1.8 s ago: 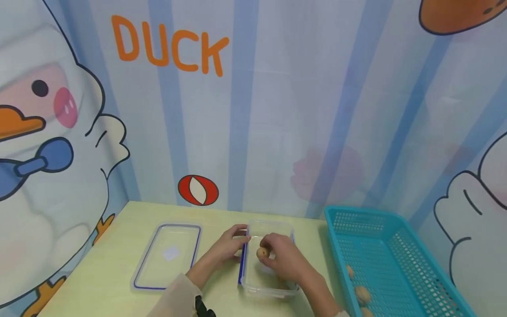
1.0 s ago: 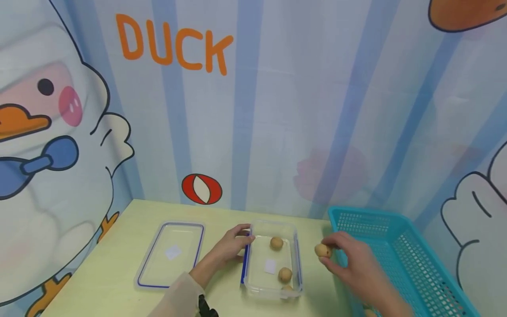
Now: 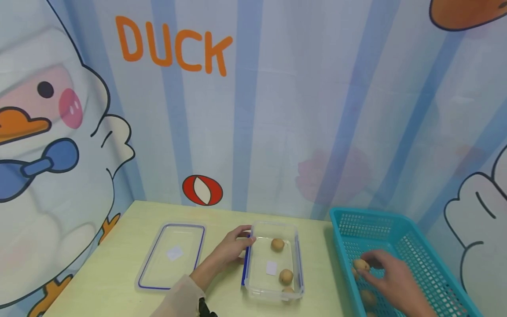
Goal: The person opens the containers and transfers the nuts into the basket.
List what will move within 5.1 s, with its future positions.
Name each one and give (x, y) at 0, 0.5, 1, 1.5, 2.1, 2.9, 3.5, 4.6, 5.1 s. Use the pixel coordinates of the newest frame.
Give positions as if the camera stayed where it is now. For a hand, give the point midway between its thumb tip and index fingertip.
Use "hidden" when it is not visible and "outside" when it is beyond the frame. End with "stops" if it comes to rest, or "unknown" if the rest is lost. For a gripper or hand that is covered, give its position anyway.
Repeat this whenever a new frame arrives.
walnut: (360, 266) (361, 268) (362, 298) stops
walnut: (277, 245) (277, 245) (277, 245) (277, 245) (277, 245) (275, 246) (268, 250) (357, 257) (364, 264)
right hand: (348, 257) (347, 259) (346, 254) (294, 249) (270, 240) (271, 242) (263, 243) (344, 250) (350, 255)

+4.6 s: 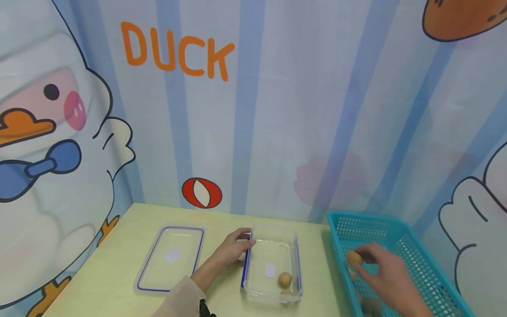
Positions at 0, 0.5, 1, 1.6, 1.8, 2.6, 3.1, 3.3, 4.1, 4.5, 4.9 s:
walnut: (354, 258) (361, 265) (360, 267) (357, 286) stops
walnut: (284, 280) (284, 280) (284, 280) (284, 280) (284, 280) (284, 280) (284, 280) (282, 279) (279, 274) (277, 271) (309, 260)
right hand: (342, 252) (348, 257) (346, 258) (347, 259) (345, 257) (282, 259) (275, 264) (275, 266) (280, 269) (271, 259) (300, 251)

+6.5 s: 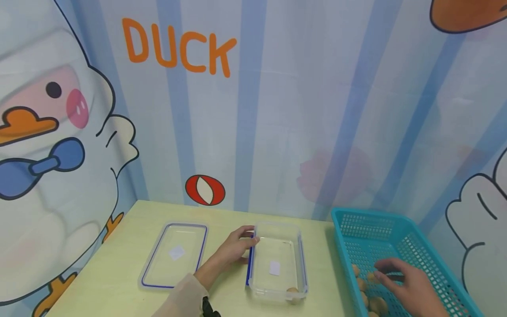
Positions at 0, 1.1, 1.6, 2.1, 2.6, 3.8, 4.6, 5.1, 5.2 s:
walnut: (292, 293) (292, 293) hidden hidden hidden (294, 273) (367, 257) (374, 267) (374, 267)
right hand: (362, 259) (289, 265) (276, 273) (274, 281) (277, 284) (287, 268) (354, 250) (361, 257) (360, 258)

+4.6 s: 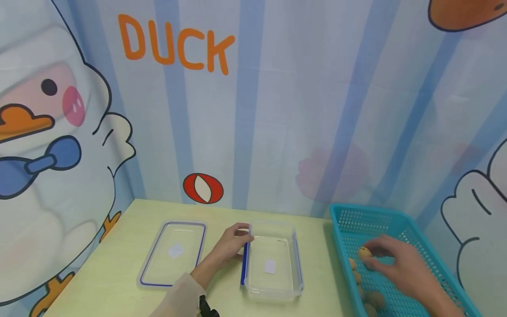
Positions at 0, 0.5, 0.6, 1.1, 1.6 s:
walnut: (364, 253) (371, 263) (371, 263) (369, 266) hidden
right hand: (352, 246) (358, 253) (358, 254) (356, 258) (347, 261)

